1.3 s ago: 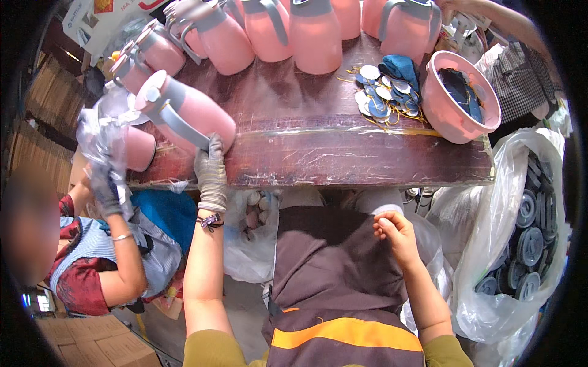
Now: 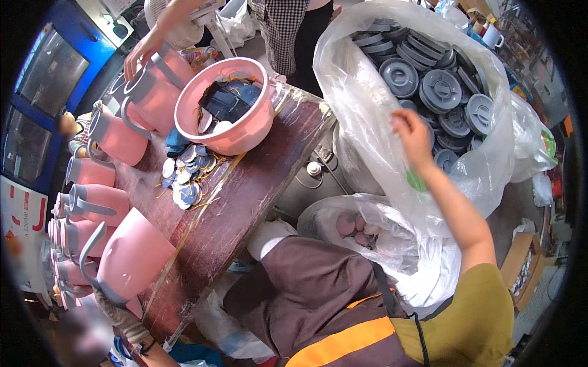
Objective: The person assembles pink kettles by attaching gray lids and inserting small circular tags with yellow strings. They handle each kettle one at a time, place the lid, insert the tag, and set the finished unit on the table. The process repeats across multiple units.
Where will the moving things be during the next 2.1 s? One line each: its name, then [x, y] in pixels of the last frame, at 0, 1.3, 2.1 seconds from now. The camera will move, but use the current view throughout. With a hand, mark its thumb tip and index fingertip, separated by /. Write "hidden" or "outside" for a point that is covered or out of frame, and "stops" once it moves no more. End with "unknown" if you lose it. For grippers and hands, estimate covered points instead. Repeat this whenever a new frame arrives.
pink kettle with gray handle: [131, 257] [219, 275] [242, 278]
round gray lid: hidden [460, 83] [257, 254]
left hand: [104, 293]/[98, 281] [170, 313]/[178, 296] [210, 308]/[219, 293]
right hand: [394, 127]/[392, 121] [460, 89]/[465, 88] [295, 289]/[282, 268]

